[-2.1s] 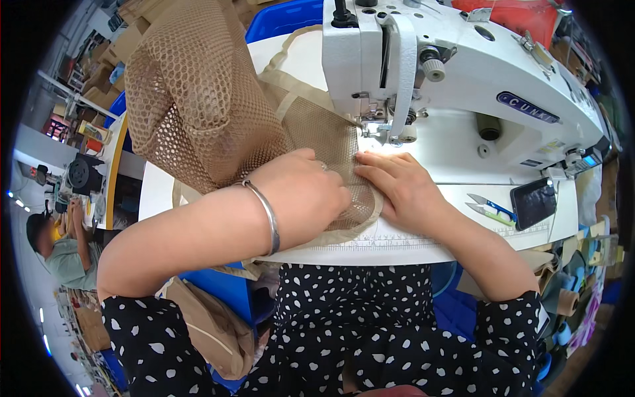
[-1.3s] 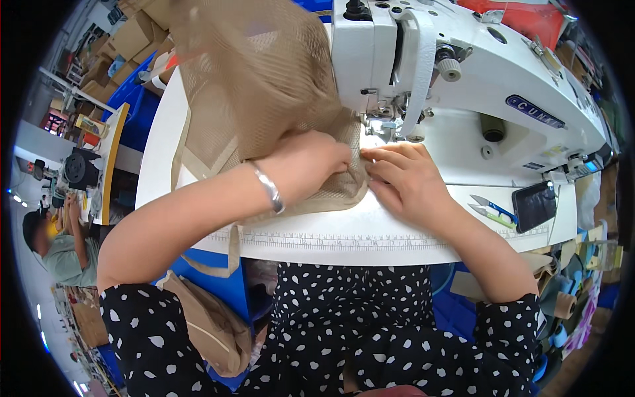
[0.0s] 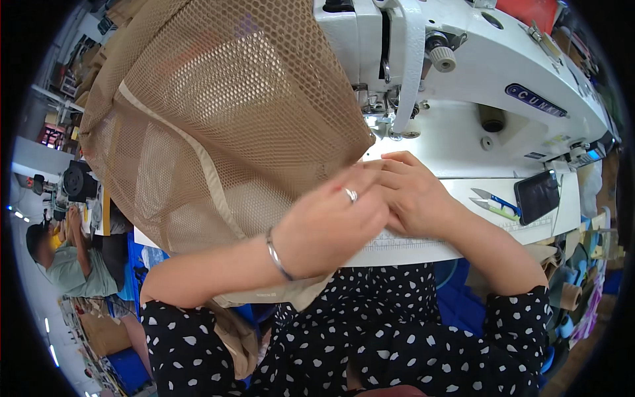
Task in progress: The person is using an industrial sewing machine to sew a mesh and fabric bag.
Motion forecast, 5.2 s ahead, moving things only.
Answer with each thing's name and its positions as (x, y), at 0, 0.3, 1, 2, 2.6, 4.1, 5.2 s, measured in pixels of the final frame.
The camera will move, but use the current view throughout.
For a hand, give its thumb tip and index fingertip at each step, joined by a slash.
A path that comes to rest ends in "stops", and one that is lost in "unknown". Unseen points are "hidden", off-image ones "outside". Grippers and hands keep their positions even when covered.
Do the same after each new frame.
tan mesh bag: (223, 144) (236, 154) (237, 147) (252, 47) hidden hidden hidden
tan mesh bag: (236, 339) (236, 339) (236, 339) (236, 339) (236, 339) (173, 187) (169, 179)
beige fabric strip end: hidden hidden hidden hidden hidden (288, 78) (277, 174)
left hand: (359, 226)/(377, 203) (338, 178)/(350, 151) (343, 152)/(355, 141) (298, 85)/(319, 69) (169, 263)/(148, 275) (180, 206)/(165, 178) (196, 173)/(195, 160)
right hand: (372, 208)/(356, 186) (375, 208)/(362, 190) (377, 184)/(370, 166) (424, 128)/(412, 120) (417, 123)/(406, 123) (386, 157)/(380, 154) (245, 240)/(262, 208)

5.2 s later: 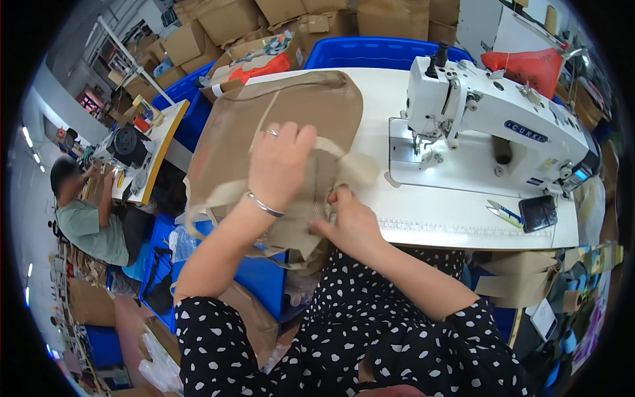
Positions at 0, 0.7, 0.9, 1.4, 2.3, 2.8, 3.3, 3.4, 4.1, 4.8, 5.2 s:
tan mesh bag: (278, 149) (241, 69) (298, 138) (325, 113) (313, 170) (321, 153) (329, 142) (324, 150) (328, 155) (329, 147) (331, 142)
beige fabric strip end: (359, 169) (361, 208) (361, 219) (383, 226) (425, 238) (403, 222) (395, 224) (402, 222) (415, 224) (437, 222) (439, 221)
left hand: (302, 151)/(306, 141) (243, 182)/(244, 169) (304, 223)/(302, 220) (334, 171)/(341, 160) (389, 233)/(394, 225) (392, 181)/(402, 165) (401, 176)/(408, 160) (396, 186)/(407, 164) (409, 216)/(412, 184) (372, 181)/(392, 168) (393, 180)/(389, 176)
right hand: (314, 221)/(332, 199) (331, 61)/(309, 38) (375, 160)/(349, 144) (322, 235)/(322, 214) (403, 188)/(390, 175) (410, 200)/(406, 188) (419, 184)/(417, 168) (420, 184)/(416, 168) (429, 190)/(424, 175) (426, 187)/(424, 182) (424, 177)/(423, 175)

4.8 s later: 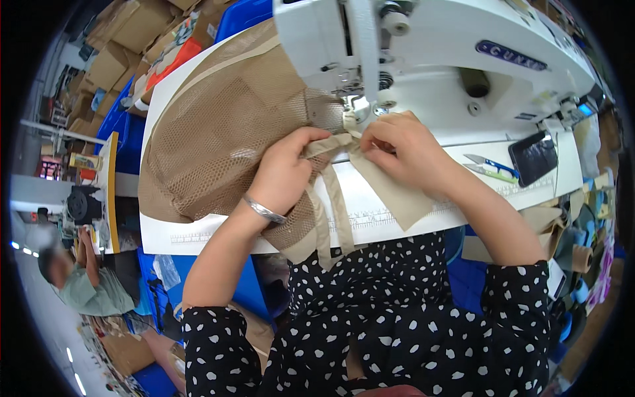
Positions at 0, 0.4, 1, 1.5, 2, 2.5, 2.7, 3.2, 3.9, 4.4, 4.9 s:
tan mesh bag: (238, 139) (234, 136) (230, 138) (228, 137) (230, 131) (241, 136) (244, 137) (240, 143) (237, 153) stops
green thread snips: (493, 174) (493, 174) (493, 174) (493, 174) (493, 174) (493, 174) (493, 174) (493, 174) (458, 157) (429, 146) (396, 142)
beige fabric strip end: (399, 197) (400, 195) (399, 196) (407, 188) (401, 193) (396, 204) (376, 211) (392, 217) (394, 195) (403, 189) (400, 187)
left hand: (300, 164)/(323, 137) (326, 156)/(322, 149) (325, 151)/(325, 142) (330, 147)/(325, 139) (338, 146)/(337, 136) (343, 180)/(356, 159) (355, 206)/(364, 174) (375, 232)/(381, 208) (389, 231)/(392, 217) (398, 231)/(408, 207) (393, 234)/(406, 215)
right hand: (373, 153)/(370, 146) (366, 141)/(365, 137) (348, 142)/(355, 138) (350, 137)/(343, 127) (352, 135)/(347, 124) (400, 185)/(391, 172) (393, 214)/(385, 193) (478, 175)/(475, 154) (474, 169)/(494, 169) (422, 162)/(437, 153) (404, 151)/(400, 137)

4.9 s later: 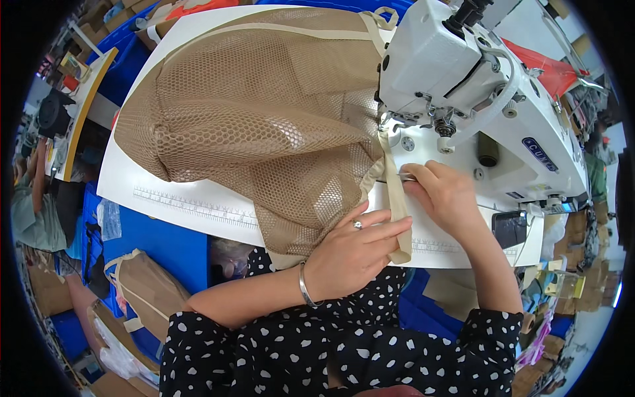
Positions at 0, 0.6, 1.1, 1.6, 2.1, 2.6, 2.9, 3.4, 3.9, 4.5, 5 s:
tan mesh bag: (263, 124) (263, 125) (266, 125) (264, 126) (267, 117) (299, 134) (296, 120) (267, 104) (274, 80) (270, 87) (266, 85)
green thread snips: (408, 177) (397, 175) (394, 177) (392, 180) (388, 180) (476, 200) stops
beige fabric strip end: (399, 218) (400, 218) (398, 219) (396, 218) (397, 219) (402, 273) (410, 290) hidden hidden hidden hidden
left hand: (379, 259)/(395, 245) (382, 263)/(390, 250) (380, 261)/(379, 257) (378, 259)/(389, 251) (378, 258)/(396, 245) (385, 282)/(408, 272) (350, 230)/(371, 187) (335, 171)/(342, 158) (356, 156)/(370, 145) (355, 144)/(346, 133) (362, 157)/(357, 142)
right hand: (410, 187)/(412, 174) (403, 185)/(402, 172) (403, 187)/(405, 179) (402, 190)/(408, 188) (398, 193)/(405, 190) (420, 268)/(421, 240) (426, 287)/(426, 273) (399, 212)/(398, 193) (380, 167)/(375, 153) (372, 159)/(369, 151) (371, 156)/(375, 150)

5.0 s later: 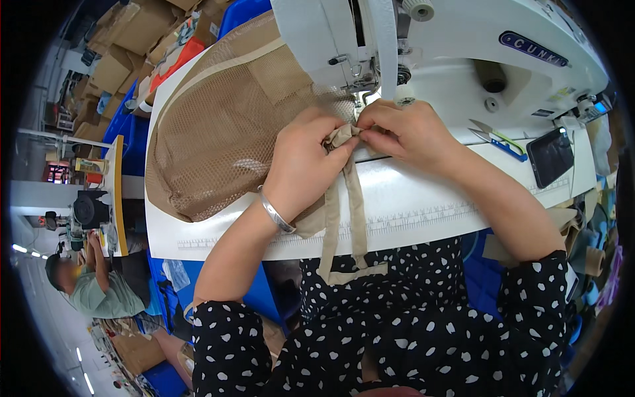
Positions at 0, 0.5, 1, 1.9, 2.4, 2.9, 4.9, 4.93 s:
tan mesh bag: (228, 124) (232, 128) (235, 129) (233, 137) (234, 135) (239, 136) stops
left hand: (351, 142)/(341, 130) (350, 138)/(340, 127) (360, 139)/(353, 129) (363, 141)/(355, 130) (362, 141)/(357, 132) (360, 147)/(358, 134) (346, 155)/(351, 143) (346, 154)/(351, 142)
right hand: (363, 137)/(366, 128) (390, 146)/(380, 137) (392, 155)/(381, 145) (395, 157)/(375, 149) (394, 150)/(385, 141) (383, 144)/(388, 140) (391, 169)/(374, 154) (390, 169)/(374, 153)

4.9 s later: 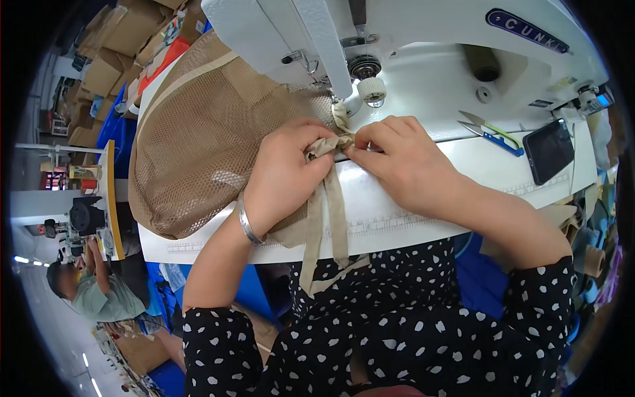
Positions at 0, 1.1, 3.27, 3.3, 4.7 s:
left hand: (325, 153)/(330, 139) (328, 164)/(335, 146) (341, 200)/(350, 158) (342, 201)/(351, 158) (338, 188)/(349, 149)
right hand: (373, 166)/(355, 150) (370, 168)/(358, 154) (382, 168)/(362, 157) (382, 168)/(362, 158) (368, 138)/(368, 128)

